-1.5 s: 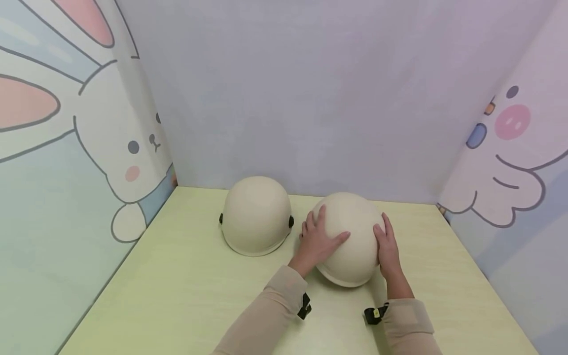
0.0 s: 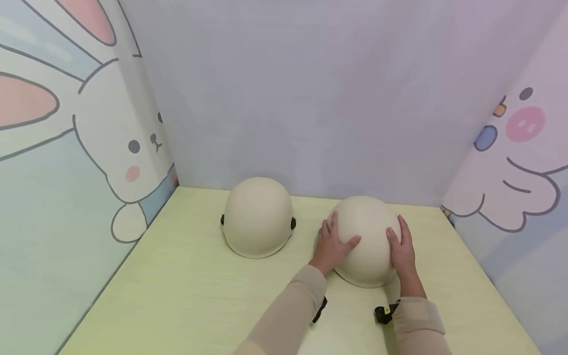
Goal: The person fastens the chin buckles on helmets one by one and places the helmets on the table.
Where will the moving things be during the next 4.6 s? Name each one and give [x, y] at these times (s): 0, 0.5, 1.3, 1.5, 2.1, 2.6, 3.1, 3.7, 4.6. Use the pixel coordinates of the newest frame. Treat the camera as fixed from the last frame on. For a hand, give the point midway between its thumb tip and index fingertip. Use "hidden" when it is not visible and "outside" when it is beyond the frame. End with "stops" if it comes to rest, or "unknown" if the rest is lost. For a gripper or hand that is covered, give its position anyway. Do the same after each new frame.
left hand: [349, 224] [351, 224] [350, 222] [346, 220] [326, 217] [303, 211] [274, 205] [251, 206] [238, 205]
right hand: [400, 222] [403, 222] [407, 220] [406, 215] [380, 206] [345, 205] [321, 208] [302, 213] [289, 217]

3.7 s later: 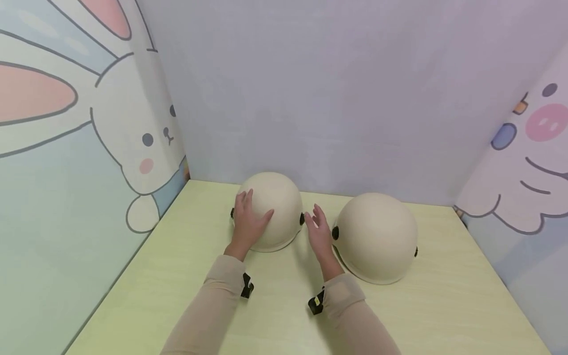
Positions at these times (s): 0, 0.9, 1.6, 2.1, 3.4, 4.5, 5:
cream helmet: [268, 211] [270, 211] [272, 212] [279, 209] [287, 208] stops
left hand: [261, 201] [248, 200] [253, 201] [257, 200] [258, 207] [268, 194] [267, 198]
right hand: [312, 209] [298, 213] [298, 212] [303, 202] [297, 187] [293, 190] [301, 184]

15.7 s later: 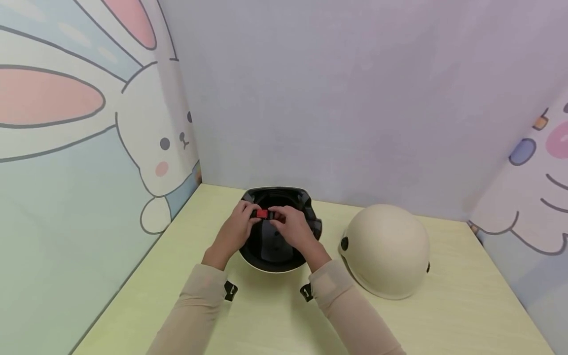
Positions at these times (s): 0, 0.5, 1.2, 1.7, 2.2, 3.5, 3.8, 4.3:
cream helmet: [276, 230] [276, 229] [277, 229] [277, 229] [284, 227] [296, 231] stops
left hand: [258, 216] [258, 218] [256, 214] [254, 214] [261, 220] [277, 233] stops
right hand: [267, 218] [279, 217] [310, 208] [311, 208] [312, 202] [302, 197] [322, 199] [332, 211]

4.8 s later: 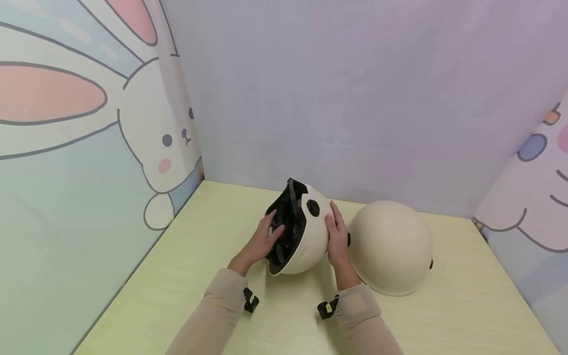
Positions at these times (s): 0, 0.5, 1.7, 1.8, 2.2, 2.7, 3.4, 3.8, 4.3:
cream helmet: [298, 228] [295, 228] [303, 227] [300, 228] [299, 228] [299, 225] [293, 222] [289, 222] [279, 225]
left hand: [280, 220] [311, 202] [290, 198] [285, 197] [282, 196] [281, 195] [270, 190] [271, 194] [258, 203]
right hand: [332, 209] [326, 211] [314, 194] [310, 193] [309, 192] [325, 198] [328, 209] [325, 211] [310, 208]

